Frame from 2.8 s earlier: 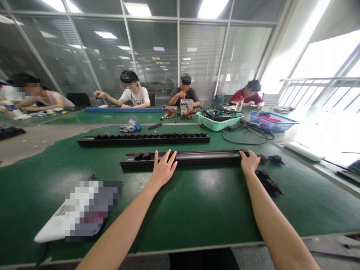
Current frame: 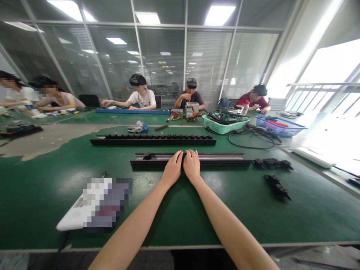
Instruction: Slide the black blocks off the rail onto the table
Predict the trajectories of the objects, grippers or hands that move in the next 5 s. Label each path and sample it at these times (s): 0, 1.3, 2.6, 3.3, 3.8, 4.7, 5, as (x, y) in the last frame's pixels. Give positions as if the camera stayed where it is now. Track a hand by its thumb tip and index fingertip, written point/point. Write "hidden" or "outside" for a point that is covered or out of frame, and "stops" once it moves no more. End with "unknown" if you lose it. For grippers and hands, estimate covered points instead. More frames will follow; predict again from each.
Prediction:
black socket block: (186, 155) (190, 156) (192, 156) (195, 156) (196, 156) (198, 156) (199, 156)
right hand: (187, 156)/(185, 151) (190, 156)/(187, 151) (192, 157)/(189, 151) (193, 156)/(189, 151) (195, 157)/(191, 151) stops

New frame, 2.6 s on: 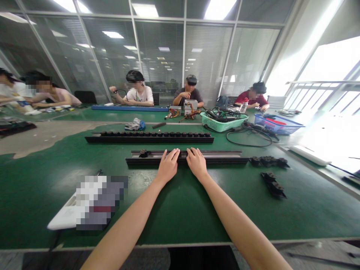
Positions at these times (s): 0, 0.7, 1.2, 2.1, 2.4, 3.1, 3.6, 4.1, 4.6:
black socket block: (187, 154) (190, 154) (191, 154) (194, 154) (195, 154) (197, 153) stops
right hand: (189, 155)/(186, 149) (190, 154)/(186, 149) (192, 155)/(188, 149) (193, 155)/(190, 149) (193, 154)/(190, 149) (195, 154)/(193, 149) stops

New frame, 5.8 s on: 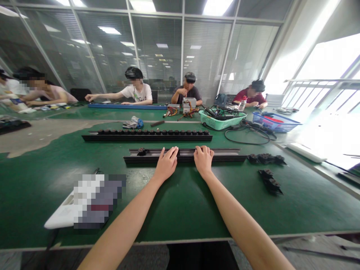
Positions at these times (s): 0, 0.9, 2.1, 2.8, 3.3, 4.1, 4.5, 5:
black socket block: (199, 151) (200, 152) (202, 151) (204, 152) (205, 152) (207, 152) (208, 152) (210, 152)
right hand: (197, 151)/(195, 149) (199, 150)/(197, 148) (203, 151)/(201, 149) (203, 150)/(200, 150) (203, 151)/(200, 148) (205, 151)/(204, 148) (209, 151)/(205, 147) (212, 154)/(206, 147)

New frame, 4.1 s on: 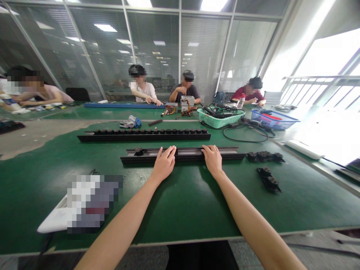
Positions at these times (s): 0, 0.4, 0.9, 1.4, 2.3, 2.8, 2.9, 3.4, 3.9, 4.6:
black socket block: (205, 151) (207, 151) (208, 151) (210, 151) (211, 151) stops
right hand: (203, 150)/(202, 147) (207, 150)/(203, 146) (210, 152)/(205, 146) (212, 153)/(206, 146) (213, 152)/(208, 146) stops

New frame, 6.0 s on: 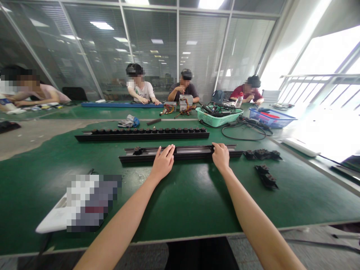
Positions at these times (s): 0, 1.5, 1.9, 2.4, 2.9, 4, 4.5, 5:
black socket block: (215, 149) (218, 149) (219, 149) (220, 149) (221, 149) (224, 148) stops
right hand: (216, 149)/(212, 143) (219, 149)/(216, 143) (221, 149)/(217, 143) (221, 149)/(218, 143) (222, 149)/(218, 143) (226, 150)/(222, 143) stops

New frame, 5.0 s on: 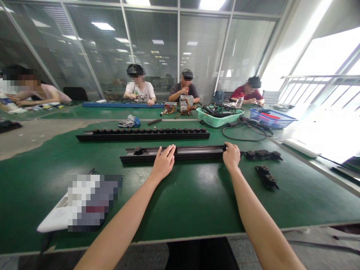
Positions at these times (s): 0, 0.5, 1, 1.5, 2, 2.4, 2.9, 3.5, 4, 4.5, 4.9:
black socket block: (227, 149) (228, 149) (229, 149) (230, 149) (233, 149) (233, 149) (234, 149) (235, 149) stops
right hand: (229, 150)/(225, 143) (228, 150)/(225, 143) (231, 150)/(227, 143) (230, 147)/(233, 141) (228, 146)/(231, 147) (229, 146)/(231, 147) (231, 147)/(233, 147) (233, 147)/(235, 146) (232, 148)/(240, 145) stops

